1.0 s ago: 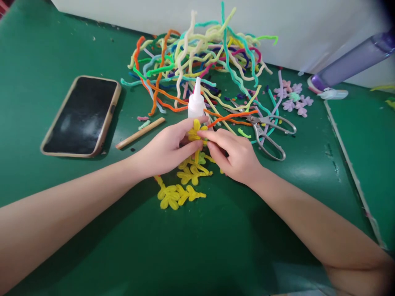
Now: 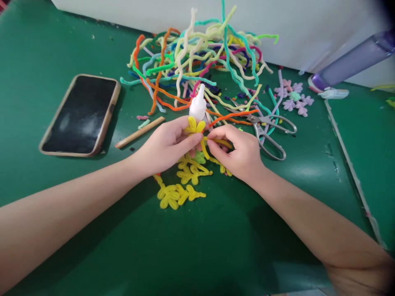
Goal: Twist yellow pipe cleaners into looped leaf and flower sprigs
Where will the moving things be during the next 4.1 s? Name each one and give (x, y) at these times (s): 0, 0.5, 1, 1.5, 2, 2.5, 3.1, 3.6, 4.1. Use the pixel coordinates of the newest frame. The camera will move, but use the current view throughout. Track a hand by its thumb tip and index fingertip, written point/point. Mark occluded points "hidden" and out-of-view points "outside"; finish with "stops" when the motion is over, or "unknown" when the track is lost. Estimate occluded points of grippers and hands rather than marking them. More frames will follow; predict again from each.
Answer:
left hand: (204, 136)/(209, 130) (204, 133)/(202, 141) (206, 136)/(197, 150) (206, 142)/(199, 155) (204, 139)/(200, 150) (205, 144)/(200, 155) (204, 139)/(202, 147) (204, 142)/(201, 151) (206, 145)/(202, 153)

